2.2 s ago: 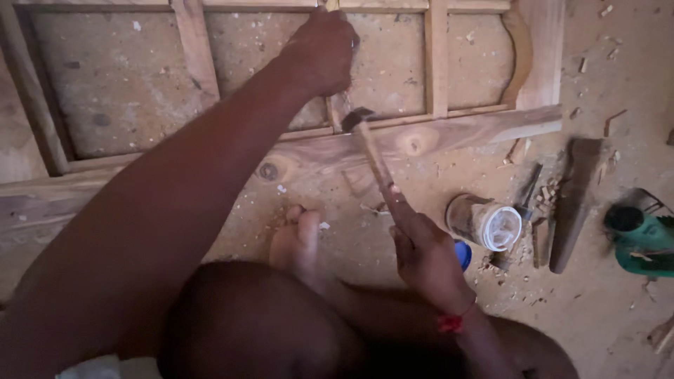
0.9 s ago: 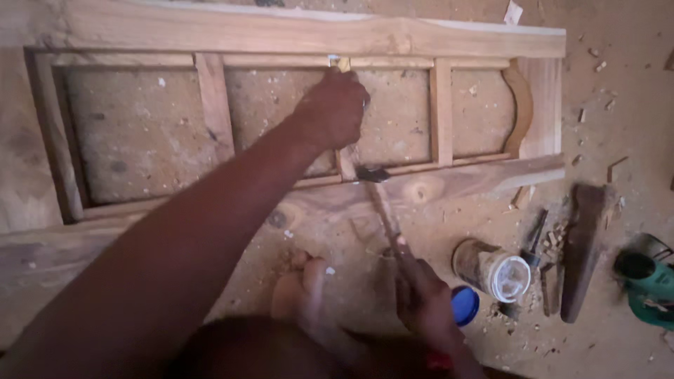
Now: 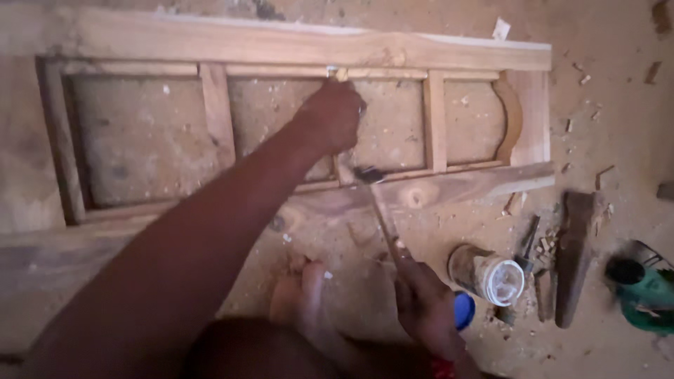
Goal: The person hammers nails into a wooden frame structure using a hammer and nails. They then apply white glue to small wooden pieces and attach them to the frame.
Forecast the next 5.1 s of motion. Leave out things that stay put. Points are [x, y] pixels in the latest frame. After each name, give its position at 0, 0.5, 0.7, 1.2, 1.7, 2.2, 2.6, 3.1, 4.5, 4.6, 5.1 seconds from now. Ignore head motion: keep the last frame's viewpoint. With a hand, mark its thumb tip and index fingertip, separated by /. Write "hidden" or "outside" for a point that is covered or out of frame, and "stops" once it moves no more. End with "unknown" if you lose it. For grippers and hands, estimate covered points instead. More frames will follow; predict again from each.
wooden-handled hammer: [395, 240] [395, 295] [369, 311] [367, 319] stops
wooden frame with crossbars: [290, 128] [290, 128] [290, 128] [299, 132] [364, 107] [371, 99] [376, 94] [398, 80] [376, 80] stops
small flat wooden block: [361, 232] [361, 232] [361, 232] [352, 227] [319, 218] [334, 208] [344, 200] stops
left hand: [344, 134]/[347, 123] [335, 142]/[328, 128] [251, 170]/[232, 151] [169, 262]/[171, 194] [270, 218]/[263, 166] [282, 208]/[278, 161] [287, 200]/[283, 153] [318, 196]/[302, 143] [357, 308]/[347, 287] [354, 304]/[345, 286] [418, 248]/[411, 236]
right hand: [398, 284]/[400, 256] [396, 340]/[407, 297] [381, 323]/[382, 296] [346, 234]/[352, 216] [311, 226]/[327, 207] [325, 219]/[341, 201] [333, 216]/[350, 198] [528, 271]/[535, 265] [499, 255]/[498, 246] [500, 254]/[498, 248] [493, 276]/[495, 271]

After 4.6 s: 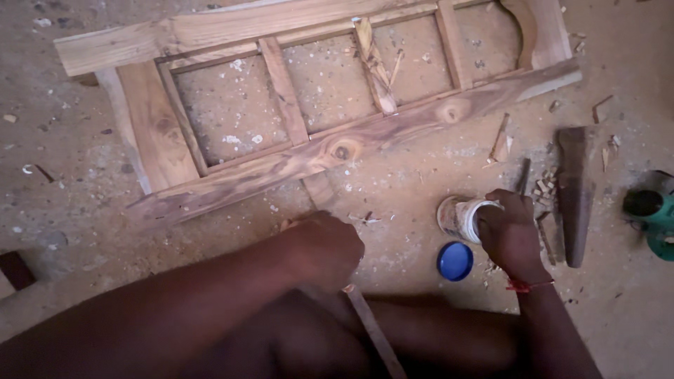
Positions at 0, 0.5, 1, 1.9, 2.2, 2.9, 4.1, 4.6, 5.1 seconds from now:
wooden-handled hammer: [358, 302] [358, 302] [358, 302] [382, 253] [379, 205] [357, 192] [355, 179] [351, 173] [347, 177]
small metal nail: hidden [461, 239] [396, 244] [309, 141] [312, 145] [314, 144] hidden hidden hidden
left hand: [336, 282]/[328, 268] [382, 225]/[377, 215] [382, 256]/[394, 242] [305, 141]/[306, 135] [306, 147]/[310, 143] [301, 146]/[308, 145] [299, 108]/[273, 92] [301, 110]/[270, 99] [303, 114]/[266, 101]
right hand: [483, 221]/[480, 215] [468, 241]/[468, 236] [400, 254]/[404, 246] [391, 302]/[395, 248] [386, 268]/[401, 219] [370, 241]/[379, 196] [377, 238]/[381, 188] [376, 234]/[378, 183] [357, 203]/[361, 165]

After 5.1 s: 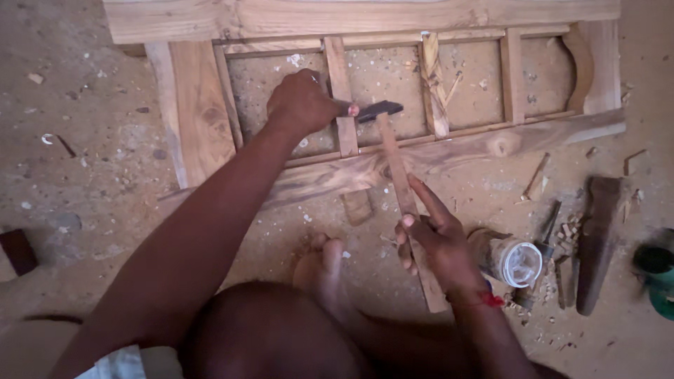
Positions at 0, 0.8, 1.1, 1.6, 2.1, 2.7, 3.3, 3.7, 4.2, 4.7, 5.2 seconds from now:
wooden-handled hammer: [403, 192] [410, 172] [408, 191] [420, 175] [399, 204] [425, 184] [412, 197] [414, 199] [412, 213] [419, 204] [447, 216]
right hand: [405, 220]/[411, 178] [410, 222]/[426, 172] [422, 257]/[431, 206] [428, 248]/[432, 195] [413, 252]/[412, 200] [426, 252]/[436, 207] [425, 253]/[430, 205] [423, 254]/[433, 213] [406, 260]/[410, 228] [411, 253]/[427, 219] [425, 262]/[437, 229]

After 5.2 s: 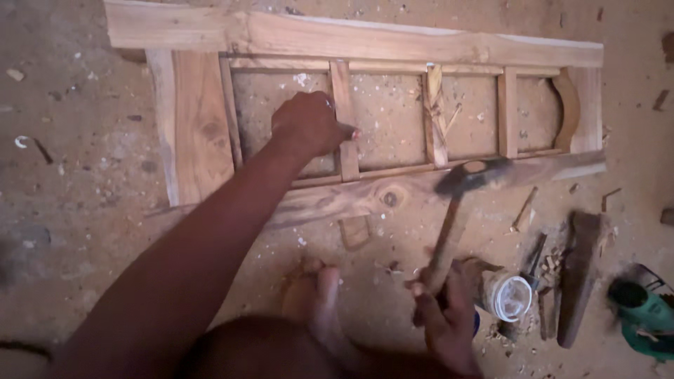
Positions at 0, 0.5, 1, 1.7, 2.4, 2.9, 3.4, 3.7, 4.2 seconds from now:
wooden-handled hammer: [444, 242] [385, 231] [401, 243] [401, 248] [367, 316] [395, 369] stops
wooden frame with crossbars: [390, 118] [390, 118] [390, 118] [390, 118] [454, 144] [479, 80] [482, 86] [494, 103] [507, 112]
left hand: [357, 137]/[325, 116] [358, 138]/[325, 115] [357, 139]/[324, 118] [353, 136]/[322, 120] [305, 233]/[310, 188] [302, 86]/[293, 15] [296, 118]/[278, 38] [316, 144]/[302, 58] [322, 161]/[308, 85]
right hand: [420, 289]/[433, 255] [388, 286]/[394, 245] [393, 287]/[396, 252] [400, 303]/[418, 263] [341, 243]/[347, 206] [379, 265]/[382, 252] [370, 237]/[389, 198] [349, 192]/[413, 120] [340, 186]/[393, 116]

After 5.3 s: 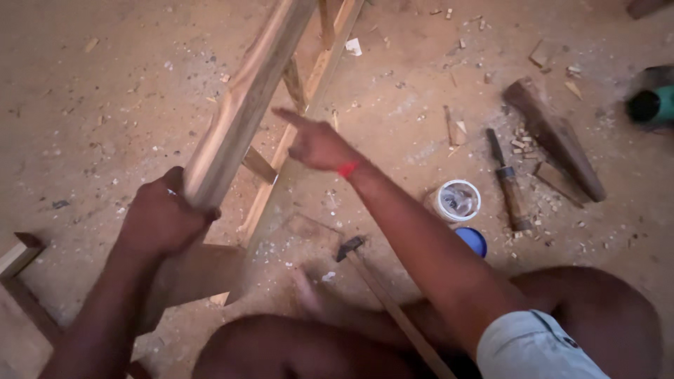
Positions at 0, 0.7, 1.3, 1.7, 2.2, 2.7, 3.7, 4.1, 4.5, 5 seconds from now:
wooden frame with crossbars: [272, 118] [269, 76] [623, 142] [595, 102] [276, 130] [266, 153] [270, 169] [273, 169] [282, 168] [275, 176]
left hand: [216, 213]/[189, 187] [215, 112]/[172, 82] [359, 65]/[360, 81] [472, 144]/[480, 131] [278, 201]/[268, 193] [298, 188]/[289, 188] [350, 194]/[355, 200] [291, 231]/[273, 198] [304, 241]/[292, 201] [307, 244]/[295, 203]
right hand: [288, 146]/[272, 104] [235, 343]/[252, 231] [634, 328]/outside outside [512, 45]/[505, 20] [432, 82]/[425, 73] [346, 239]/[354, 232] [423, 231]/[426, 224] [499, 192]/[497, 190] [461, 204]/[456, 200]

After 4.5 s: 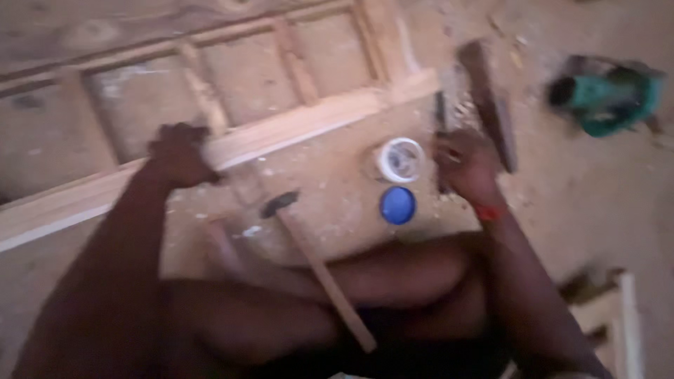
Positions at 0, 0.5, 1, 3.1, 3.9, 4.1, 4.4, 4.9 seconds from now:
wooden-handled hammer: [318, 268] [318, 268] [318, 268] [344, 275] [282, 177] [271, 171] [250, 173] [244, 175]
wooden frame with crossbars: [195, 89] [183, 98] [190, 96] [223, 109] stops
left hand: [222, 184]/[207, 133] [225, 189]/[212, 138] [224, 186]/[212, 141] [168, 154]/[172, 142] [243, 148]/[247, 143] [243, 147]/[247, 141] stops
right hand: [437, 154]/[436, 152] [402, 163]/[398, 157] [406, 153]/[404, 151] [298, 249]/[294, 225] [328, 223]/[326, 182] [323, 218]/[323, 176] [314, 217]/[304, 178] [313, 217]/[300, 177]

